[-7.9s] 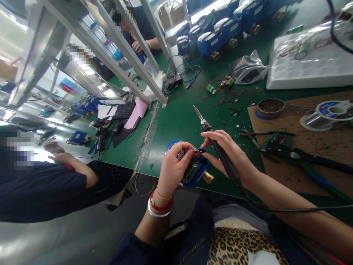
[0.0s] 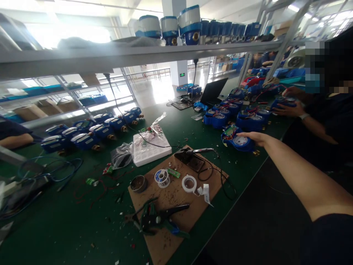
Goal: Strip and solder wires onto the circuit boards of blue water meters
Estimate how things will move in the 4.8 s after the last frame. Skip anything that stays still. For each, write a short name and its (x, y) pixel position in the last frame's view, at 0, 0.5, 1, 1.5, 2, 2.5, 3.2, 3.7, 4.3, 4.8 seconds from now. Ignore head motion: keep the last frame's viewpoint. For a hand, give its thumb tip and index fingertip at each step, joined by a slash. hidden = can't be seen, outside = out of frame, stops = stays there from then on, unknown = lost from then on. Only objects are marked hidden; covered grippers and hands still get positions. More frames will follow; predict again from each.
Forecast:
blue water meter: (238, 140) (265, 151) (189, 222) outside outside stops
small green-handled cutting pliers: (138, 216) (138, 216) (138, 216) (138, 216) (138, 216) (138, 216) (138, 216) (138, 216) (132, 221) (107, 227)
right hand: (242, 128)/(241, 131) (276, 139)/(264, 138) unknown

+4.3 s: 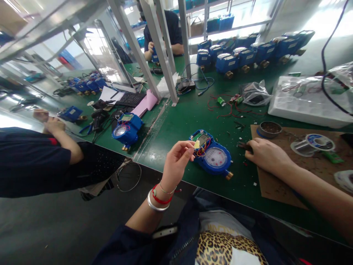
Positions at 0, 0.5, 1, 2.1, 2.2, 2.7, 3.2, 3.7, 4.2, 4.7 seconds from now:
small green-handled cutting pliers: (248, 147) (243, 135) (254, 139) (214, 151) (214, 151) (217, 149) (220, 147) (217, 151) (255, 136) (266, 136)
small yellow wire connector: (197, 145) (201, 145) (202, 143) (200, 144) (201, 144) (203, 140) (211, 139) (204, 147) (162, 181) hidden
left hand: (194, 149)/(194, 150) (198, 148)/(198, 152) (198, 149)/(198, 150) (197, 148)/(197, 150) (197, 148)/(197, 150) (198, 149)/(199, 152) (197, 147)/(198, 151) (199, 149)/(198, 141) (164, 169)/(158, 177) (195, 165)/(200, 157)
right hand: (247, 151)/(250, 148) (236, 138)/(234, 132) (243, 139)/(239, 140) (213, 153)/(219, 157) (213, 153)/(219, 156) (214, 150)/(221, 157) (215, 150)/(221, 154) (217, 153)/(218, 154) (241, 138)/(245, 146) (252, 137)/(237, 132)

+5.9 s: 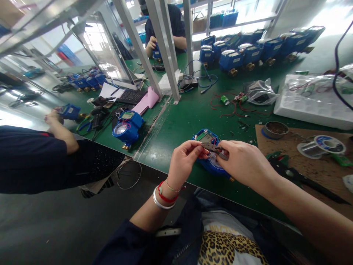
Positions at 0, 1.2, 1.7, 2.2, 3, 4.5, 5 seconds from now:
small green-handled cutting pliers: (218, 150) (218, 149) (224, 147) (229, 145) (229, 138) (259, 146) (259, 146)
left hand: (204, 145)/(206, 146) (204, 146)/(204, 150) (197, 151)/(199, 154) (204, 153)/(209, 150) (208, 154)/(208, 146) (206, 153)/(196, 137) (205, 153)/(196, 137)

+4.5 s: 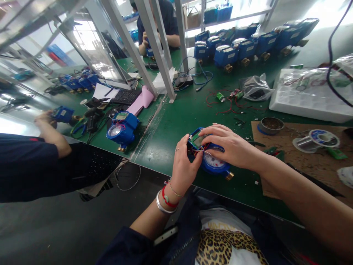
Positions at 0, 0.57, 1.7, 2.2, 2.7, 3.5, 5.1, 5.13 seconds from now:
green and black wire stripper: (292, 169) (292, 169) hidden (240, 153) (231, 156) (226, 155) (272, 147) (272, 148)

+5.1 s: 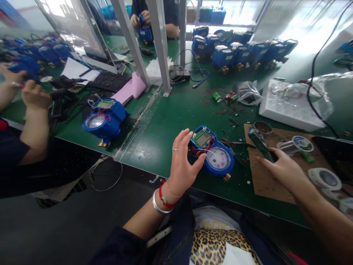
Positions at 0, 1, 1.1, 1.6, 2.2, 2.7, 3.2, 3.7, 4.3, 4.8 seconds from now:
green and black wire stripper: (265, 150) (275, 159) stops
small heat-shrink sleeve: hidden hidden hidden hidden (236, 122) (218, 140) (211, 142) (210, 143) (206, 145) (201, 147)
left hand: (206, 155)/(195, 134) (206, 144)/(204, 147) (205, 145)/(202, 147) (202, 147)/(201, 148) (201, 147)/(200, 148) (205, 149)/(203, 151) (205, 149)/(203, 152) (204, 149)/(203, 151) (205, 151)/(204, 147) (205, 152)/(199, 143)
right hand: (258, 156)/(265, 151) (273, 156)/(285, 145) (267, 145)/(270, 134) (240, 125)/(234, 125) (239, 123)/(239, 125) (225, 136)/(222, 134) (219, 139)/(216, 137) (217, 139)/(214, 137) (212, 144)/(213, 130) (205, 148)/(204, 144)

